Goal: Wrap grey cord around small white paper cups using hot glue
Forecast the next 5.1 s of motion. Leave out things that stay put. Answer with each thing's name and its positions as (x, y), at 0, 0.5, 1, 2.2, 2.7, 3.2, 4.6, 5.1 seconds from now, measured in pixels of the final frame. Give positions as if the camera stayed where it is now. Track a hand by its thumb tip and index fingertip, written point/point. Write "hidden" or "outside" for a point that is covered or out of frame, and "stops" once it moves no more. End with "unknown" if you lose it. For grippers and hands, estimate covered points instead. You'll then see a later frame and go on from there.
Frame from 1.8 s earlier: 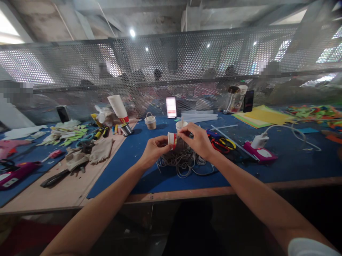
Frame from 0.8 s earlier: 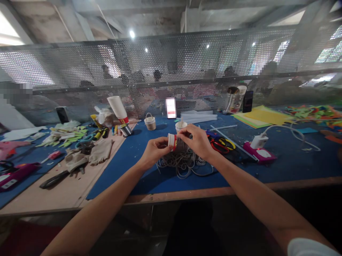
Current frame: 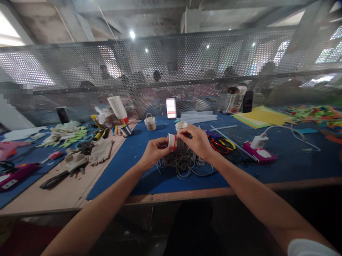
white and red paper cup wrapped in grey cord: (175, 142) (175, 143) (174, 139) (172, 136) (172, 136) (173, 136) (173, 136) (171, 138)
left hand: (175, 148)/(175, 143) (176, 148)/(175, 143) (171, 142)/(171, 138) (168, 141)/(167, 139) (168, 141)/(167, 137) (165, 139)/(166, 138) (159, 135)/(166, 136) (164, 137)/(164, 138)
right hand: (179, 135)/(179, 136) (180, 135)/(179, 136) (183, 132)/(180, 132) (174, 143)/(175, 129) (174, 142)/(175, 129) (175, 141)/(176, 129) (176, 140)/(176, 127) (175, 143)/(173, 132)

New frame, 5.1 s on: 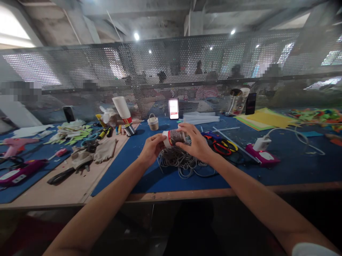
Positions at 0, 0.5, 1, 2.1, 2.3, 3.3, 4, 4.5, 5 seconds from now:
white and red paper cup wrapped in grey cord: (174, 138) (173, 138) (175, 140) (177, 142) (177, 142) (177, 132) stops
left hand: (167, 137)/(167, 138) (171, 140)/(172, 138) (175, 143)/(175, 141) (177, 146)/(176, 147) (176, 146)/(176, 145) (173, 133)/(172, 134) (171, 132)/(172, 132) stops
right hand: (178, 143)/(176, 132) (180, 140)/(179, 140) (181, 139)/(180, 139) (182, 138)/(180, 139) (182, 136)/(180, 137) (184, 135)/(184, 131) (186, 136)/(183, 135) (213, 126)/(216, 129) (210, 137)/(217, 141)

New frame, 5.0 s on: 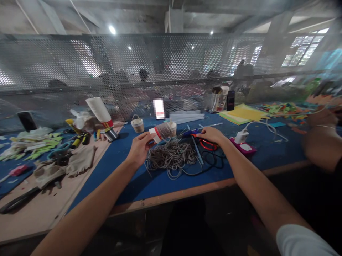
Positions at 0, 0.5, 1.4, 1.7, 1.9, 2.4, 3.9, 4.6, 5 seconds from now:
blue hot glue gun: (196, 132) (195, 116) (181, 119) (181, 121) (183, 122) (178, 131) (175, 134) stops
right hand: (197, 135)/(203, 138) (199, 120)/(200, 125) (186, 126)/(186, 127) (184, 129)/(185, 130) (183, 130)/(182, 131) (177, 138)/(178, 139) stops

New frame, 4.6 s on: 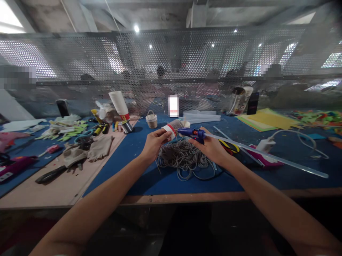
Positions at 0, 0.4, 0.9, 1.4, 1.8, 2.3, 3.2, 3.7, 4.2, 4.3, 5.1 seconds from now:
blue hot glue gun: (193, 134) (193, 134) (193, 134) (193, 134) (194, 133) (197, 129) (199, 127) (207, 124) (208, 131) (208, 132) (218, 139)
left hand: (173, 133)/(173, 132) (173, 132)/(173, 132) (172, 132)/(172, 131) (171, 131)/(171, 131) (171, 131)/(170, 131) (170, 130)/(169, 131) (167, 129)/(167, 129) (164, 127)/(164, 128) (166, 129)/(166, 129) (167, 129)/(167, 129) (171, 133)/(171, 134)
right hand: (191, 141)/(196, 140) (191, 141)/(195, 140) (191, 141)/(196, 140) (192, 141)/(196, 140) (191, 140)/(194, 138) (192, 136)/(197, 137) (196, 133)/(199, 133) (204, 128)/(211, 135) (207, 132)/(214, 140) (208, 133)/(215, 141) (188, 140)/(189, 134)

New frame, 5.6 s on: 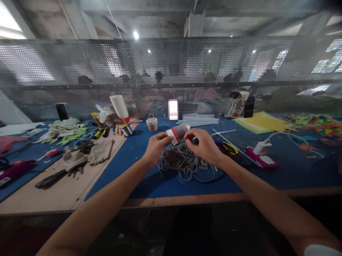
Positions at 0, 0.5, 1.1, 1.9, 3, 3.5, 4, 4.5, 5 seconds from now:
white and red paper cup wrapped in grey cord: (177, 133) (177, 133) (176, 134) (179, 139) stops
left hand: (174, 138)/(174, 137) (176, 139)/(176, 137) (176, 139)/(177, 137) (179, 143)/(179, 141) (180, 144)/(180, 144) stops
right hand: (188, 140)/(185, 140) (187, 135)/(184, 134) (184, 136)/(182, 135) (185, 134)/(182, 134) (184, 134)/(183, 133) stops

